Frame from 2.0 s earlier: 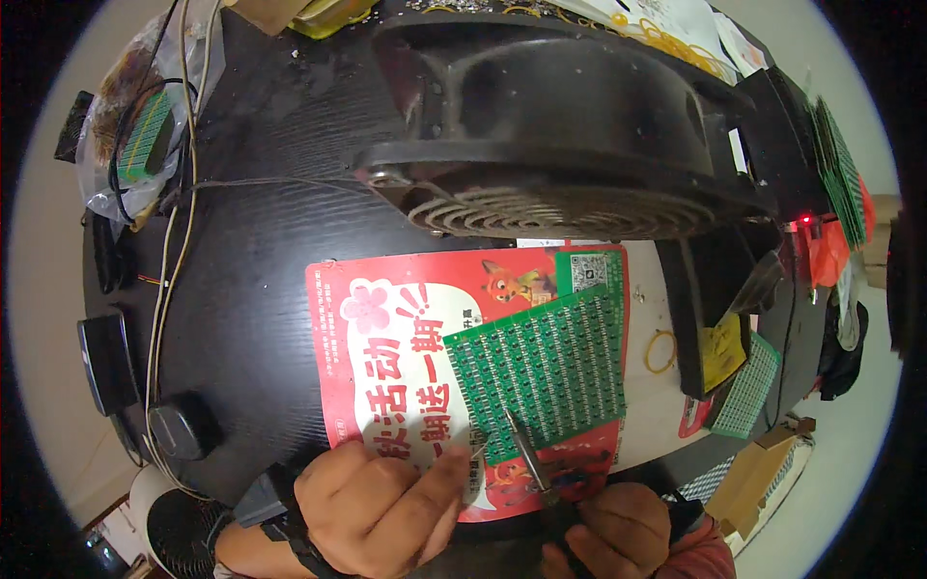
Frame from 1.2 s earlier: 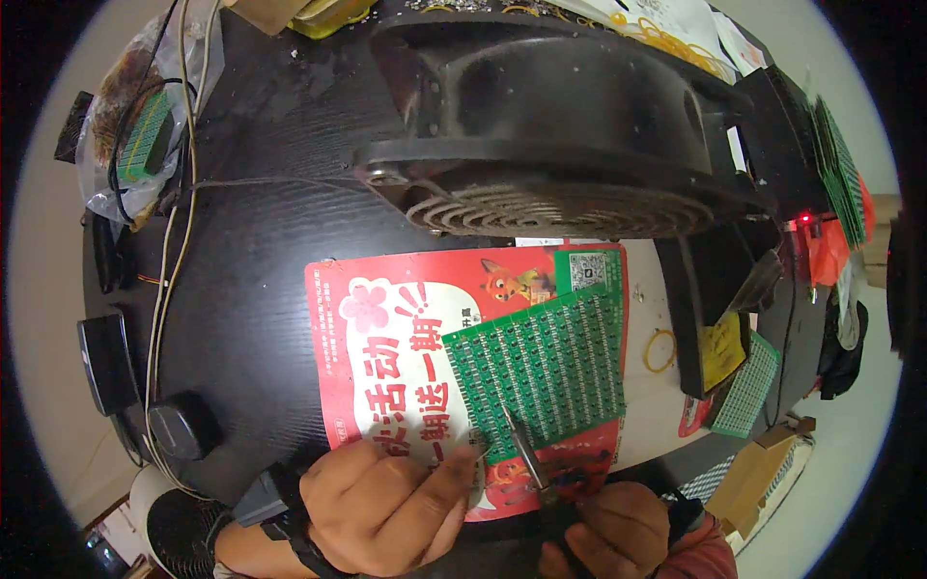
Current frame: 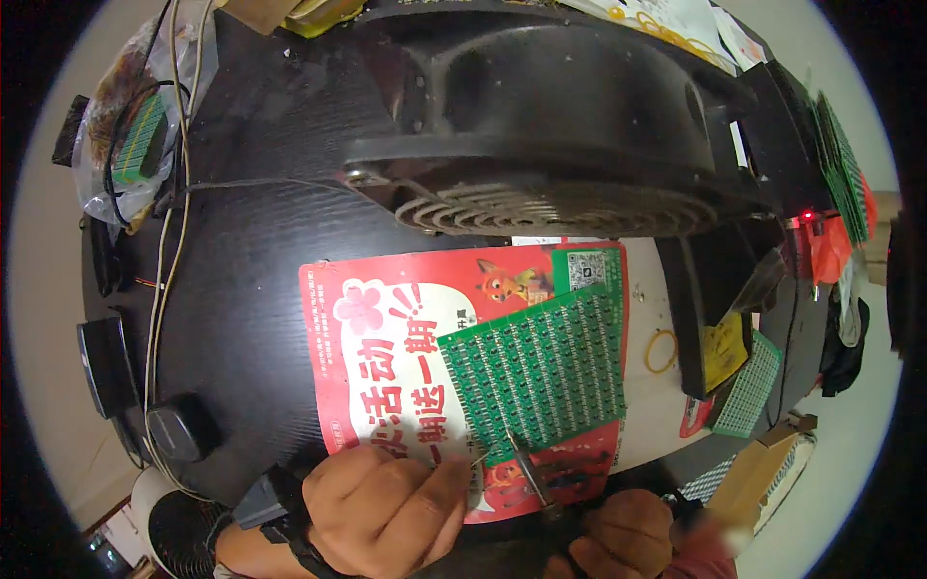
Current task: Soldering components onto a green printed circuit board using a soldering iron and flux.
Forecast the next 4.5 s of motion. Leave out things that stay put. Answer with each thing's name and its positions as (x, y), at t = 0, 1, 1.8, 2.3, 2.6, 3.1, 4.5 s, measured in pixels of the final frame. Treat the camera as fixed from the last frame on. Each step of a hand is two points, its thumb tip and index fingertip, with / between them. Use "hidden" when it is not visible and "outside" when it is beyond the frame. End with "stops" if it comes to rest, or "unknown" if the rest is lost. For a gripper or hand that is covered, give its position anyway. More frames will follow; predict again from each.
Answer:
black-handled soldering iron: (556, 520) (558, 516) (557, 522) (559, 523) (560, 523) (570, 525) (581, 523)
right hand: (522, 564)/(545, 548) (526, 557)/(549, 545) (532, 561)/(553, 548) (536, 571)/(551, 558) (535, 573)/(551, 557) (542, 571)/(562, 555) (569, 565)/(597, 548)

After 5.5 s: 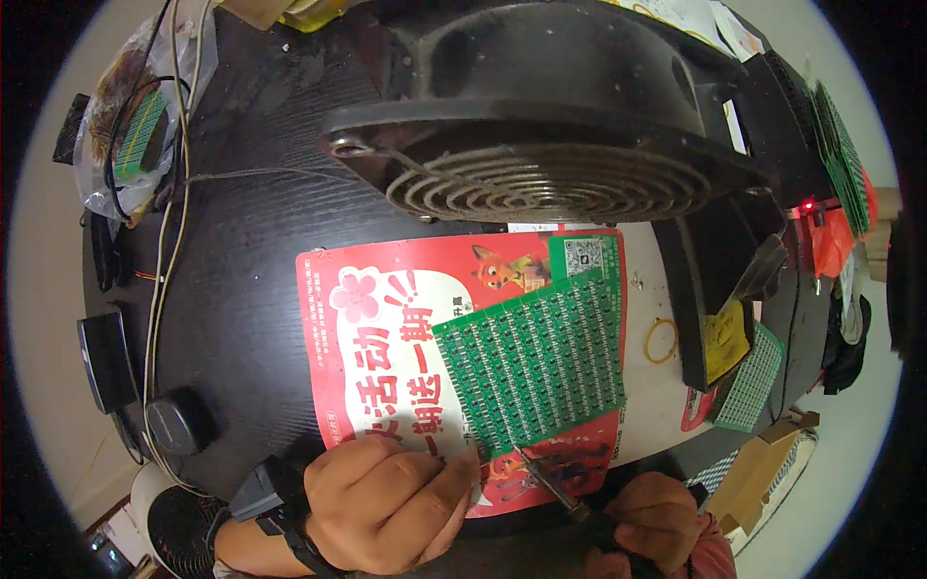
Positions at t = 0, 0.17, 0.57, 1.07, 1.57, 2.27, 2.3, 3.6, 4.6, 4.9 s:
black-handled soldering iron: (587, 518) (586, 519) (621, 511) (607, 512) (601, 512) (651, 492) (664, 489) (603, 520) (594, 519) (594, 519)
thin silver solder wire: (490, 460) (489, 460) (466, 461) (483, 466) (479, 464) (434, 468) (430, 474) (474, 481) stops
left hand: (458, 485)/(479, 467) (456, 485)/(476, 468) (420, 486)/(436, 471) (456, 486)/(465, 477) (450, 483)/(462, 473) (416, 474)/(412, 473) (410, 480)/(402, 479) (453, 492)/(461, 482) (452, 493)/(458, 486) (448, 492)/(452, 484)
right hand: (594, 559)/(628, 537) (596, 555)/(631, 533) (637, 558)/(662, 523) (594, 559)/(622, 529) (593, 557)/(613, 527) (683, 538)/(692, 497) (699, 538)/(708, 494) (609, 547)/(643, 527) (592, 555)/(616, 530) (597, 555)/(619, 531)

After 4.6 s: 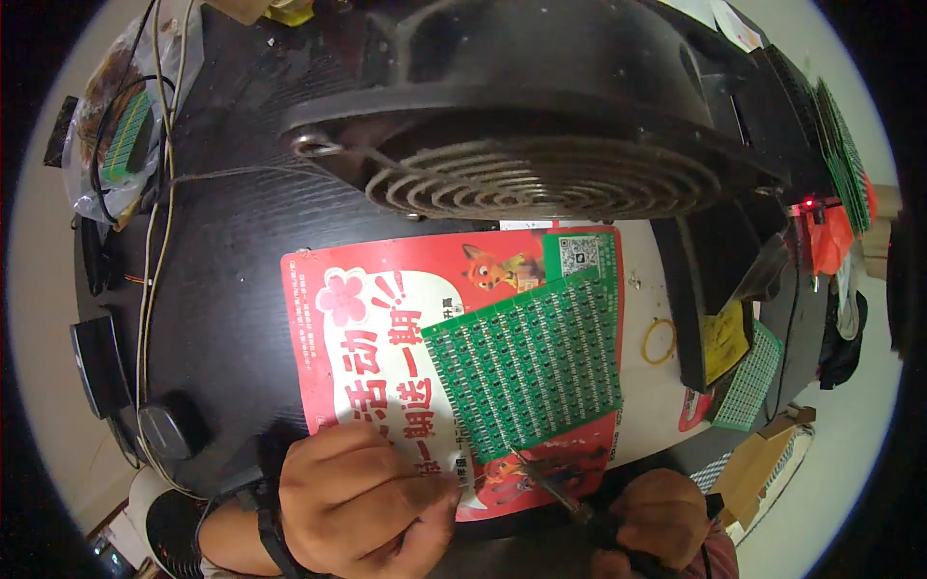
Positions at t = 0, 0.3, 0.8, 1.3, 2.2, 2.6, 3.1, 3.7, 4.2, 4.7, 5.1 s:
black-handled soldering iron: (591, 520) (591, 519) (596, 517) (621, 514) (568, 459) (554, 458) (549, 461) (545, 462) (545, 468) stops
thin silver solder wire: (471, 482) (474, 481) (475, 470) (387, 430) (387, 413) (400, 408) (404, 399) (410, 395) (395, 409) (400, 418) (403, 414)
left hand: (447, 498)/(452, 491) (442, 497)/(447, 489) (443, 491)/(450, 479) (362, 447)/(347, 437) (353, 439)/(362, 417) (364, 443)/(371, 420) (370, 435)/(377, 413) (374, 436)/(385, 405) (360, 441)/(360, 427) (373, 449)/(366, 437) (378, 443)/(375, 436)
right hand: (590, 555)/(614, 531) (595, 555)/(616, 531) (606, 541)/(641, 523) (623, 551)/(673, 512) (549, 527)/(557, 490) (537, 524)/(552, 487) (532, 525)/(542, 487) (529, 520)/(543, 485) (523, 518)/(540, 490) (524, 514)/(539, 491) (517, 512)/(532, 491)

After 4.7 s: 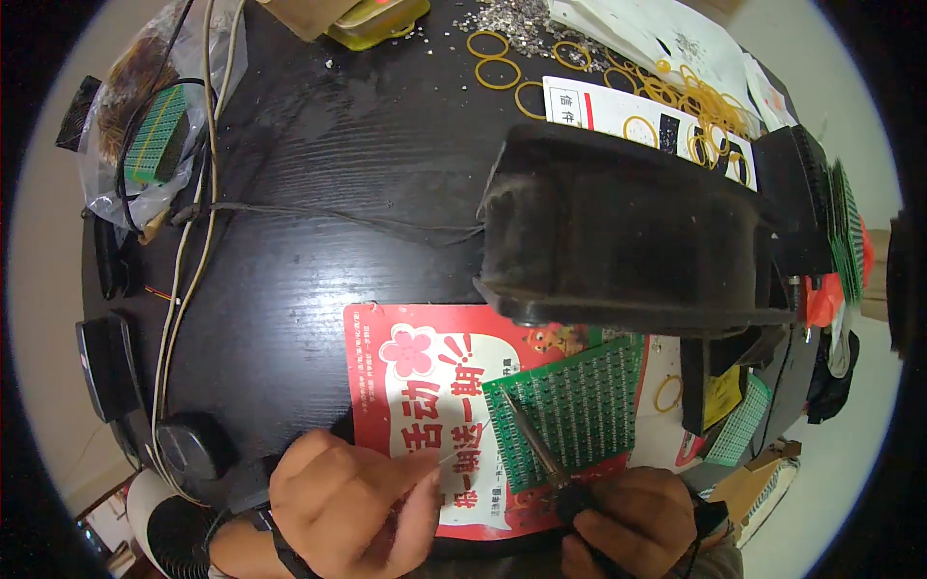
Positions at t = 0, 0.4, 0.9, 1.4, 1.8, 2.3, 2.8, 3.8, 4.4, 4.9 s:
black-handled soldering iron: (568, 492) (567, 497) (569, 503) (563, 496) (563, 505) stops
thin silver solder wire: (452, 453) (454, 450) (466, 446) (449, 451) (459, 448) (466, 454) (452, 468) (475, 465) (482, 461) (480, 460)
left hand: (424, 480)/(423, 471) (427, 475)/(431, 470) (425, 482)/(440, 464) (422, 479)/(430, 470) (420, 486)/(434, 462) (429, 486)/(444, 462) (416, 488)/(418, 476) (440, 494)/(443, 490) (448, 493)/(461, 477) (445, 498)/(461, 482)
right hand: (549, 532)/(566, 512) (545, 530)/(561, 512) (541, 541)/(561, 518) (541, 537)/(560, 516) (538, 545)/(556, 525) (538, 545)/(557, 528) (542, 545)/(554, 522) (527, 529)/(545, 513) (535, 553)/(549, 536) (533, 555)/(544, 535)

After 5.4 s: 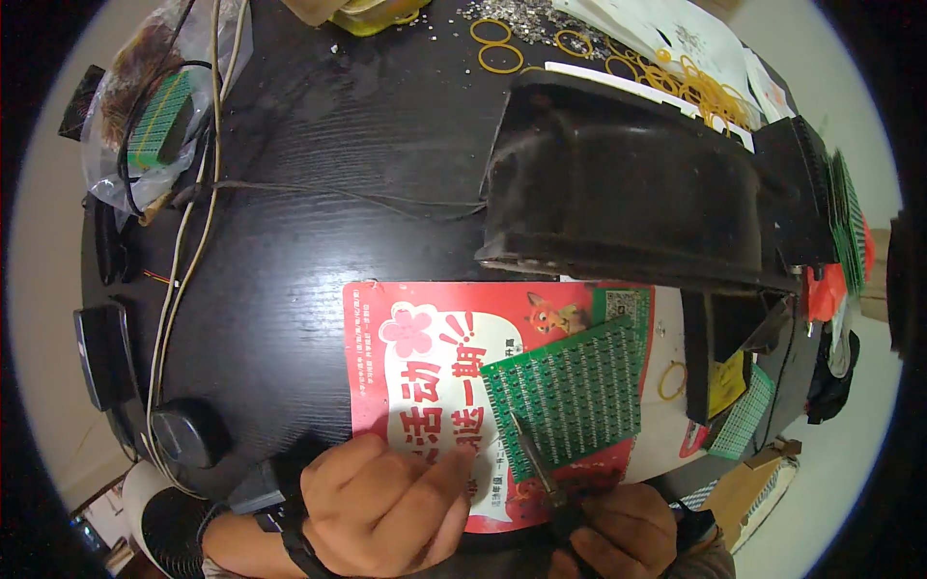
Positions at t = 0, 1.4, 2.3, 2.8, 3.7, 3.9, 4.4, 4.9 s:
thin silver solder wire: (485, 446) (492, 459) (476, 465) (461, 484) (491, 473) (470, 490) (489, 508) (484, 480)
left hand: (450, 486)/(466, 462) (462, 487)/(474, 477) (451, 487)/(456, 474) (425, 504)/(429, 497) (463, 503)/(477, 491) (440, 502)/(451, 492) (478, 523)/(484, 514) (453, 504)/(465, 485)

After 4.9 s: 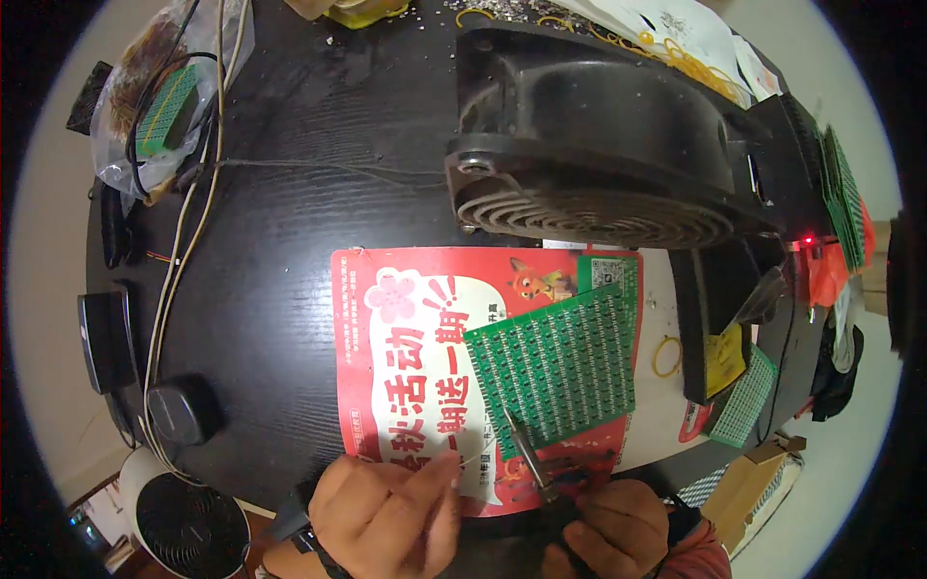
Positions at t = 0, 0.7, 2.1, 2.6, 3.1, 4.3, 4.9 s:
black-handled soldering iron: (555, 505) (557, 514) (562, 511) (568, 513) (714, 484) (575, 515) (566, 512)
thin silver solder wire: (472, 459) (479, 460) (484, 457) (460, 487) (390, 524) (476, 479) (480, 466)
left hand: (441, 485)/(451, 462) (449, 491)/(465, 464) (458, 492)/(470, 468) (432, 492)/(442, 483) (362, 530)/(365, 522) (459, 489)/(474, 471) (467, 485)/(475, 465)
right hand: (529, 550)/(540, 527) (528, 559)/(541, 540) (531, 559)/(550, 535) (535, 569)/(562, 539) (669, 527)/(716, 481) (536, 543)/(560, 511) (532, 555)/(565, 534)

